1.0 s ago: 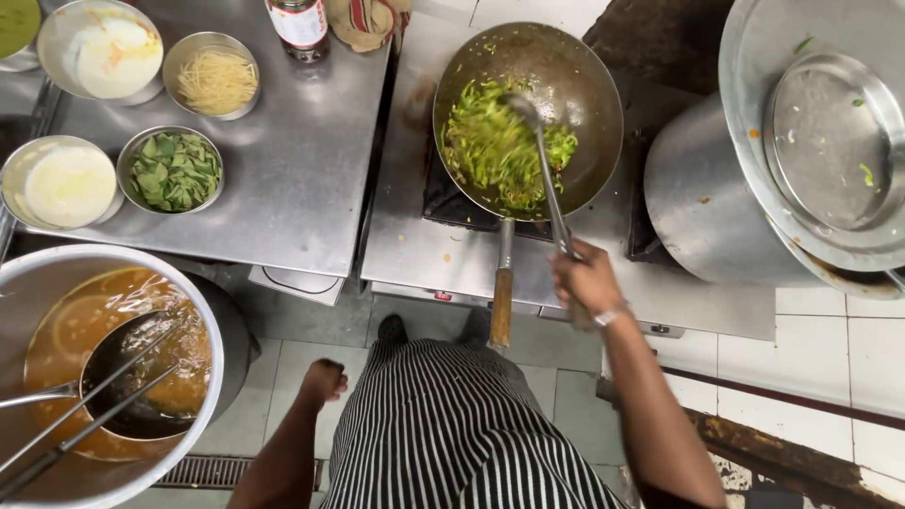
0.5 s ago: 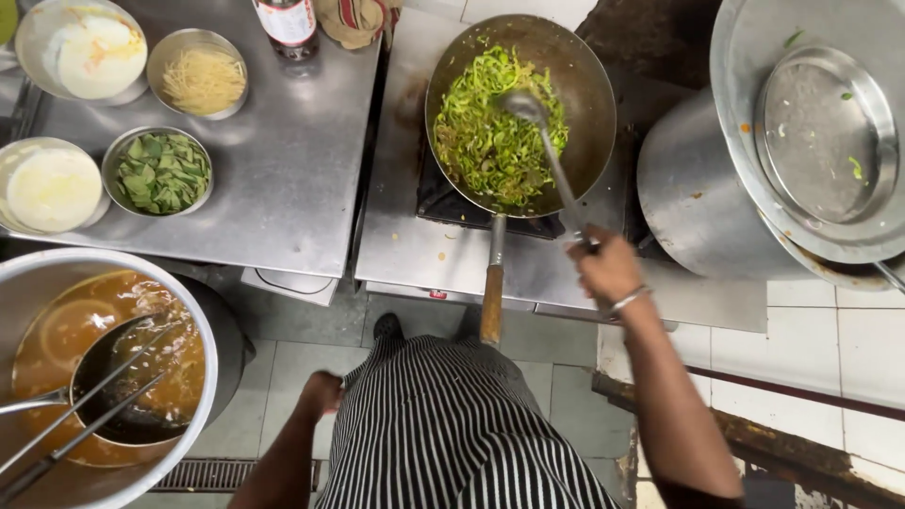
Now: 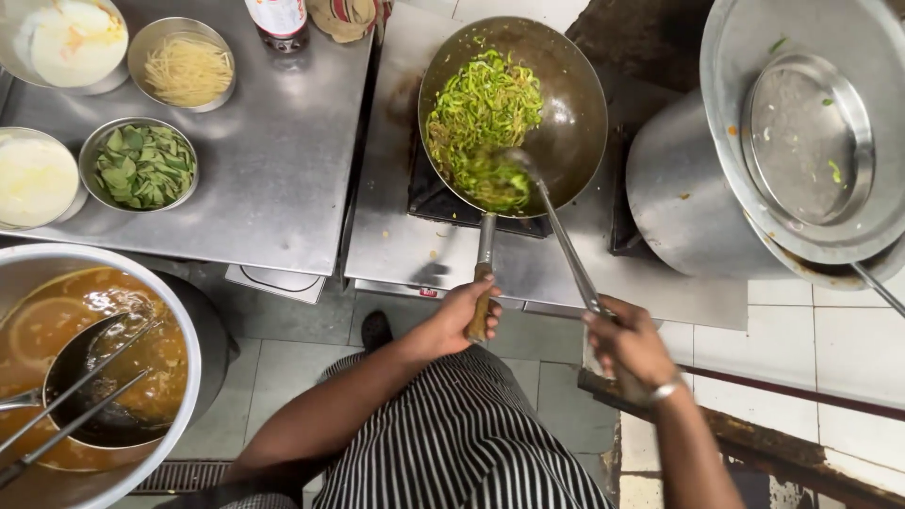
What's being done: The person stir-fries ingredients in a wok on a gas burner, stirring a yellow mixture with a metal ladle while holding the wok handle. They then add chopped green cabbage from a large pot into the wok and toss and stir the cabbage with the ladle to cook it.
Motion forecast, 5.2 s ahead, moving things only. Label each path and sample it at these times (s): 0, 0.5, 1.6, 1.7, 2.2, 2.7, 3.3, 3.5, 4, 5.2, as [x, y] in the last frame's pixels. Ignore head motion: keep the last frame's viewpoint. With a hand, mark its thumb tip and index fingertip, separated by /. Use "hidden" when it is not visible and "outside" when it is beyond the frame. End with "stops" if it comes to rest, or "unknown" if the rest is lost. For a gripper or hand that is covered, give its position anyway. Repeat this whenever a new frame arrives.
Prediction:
long metal ladle: [566, 247] [541, 219] [543, 205] [563, 199] [536, 221] [559, 227] [547, 255] [548, 220] [561, 154] [508, 212]
left hand: [490, 277]/[498, 296] [486, 277]/[489, 295] [358, 368]/[349, 369] [323, 394]/[318, 402] [339, 364]/[341, 377] [325, 377]/[328, 383] [336, 373]/[340, 378] [332, 362]/[335, 367] [329, 384]/[333, 388] [477, 277]/[487, 293]
right hand: [585, 318]/[587, 322] [558, 279]/[560, 269] [557, 269]/[567, 250] [560, 258]/[560, 247] [546, 285]/[551, 272] [559, 286]/[556, 291] [558, 324]/[559, 326] [556, 284]/[556, 292] [553, 219]/[559, 224] [537, 283]/[532, 277]

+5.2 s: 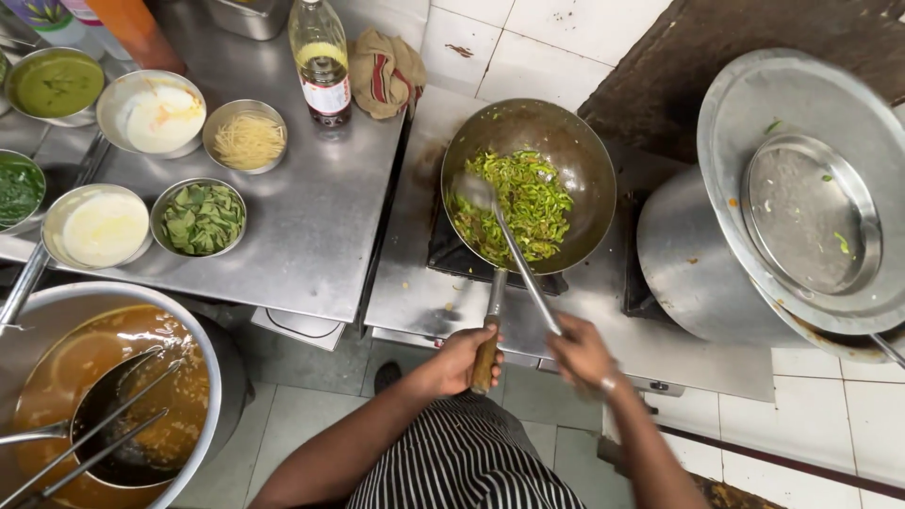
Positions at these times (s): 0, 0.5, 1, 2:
long metal ladle: [522, 266] [572, 290] [566, 267] [574, 318]
left hand: [492, 326]/[501, 341] [484, 326]/[499, 346] [318, 467]/[316, 479] [341, 413]/[342, 427]
right hand: [548, 334]/[544, 328] [605, 352]/[606, 329] [575, 329]/[572, 328] [616, 391]/[613, 399]

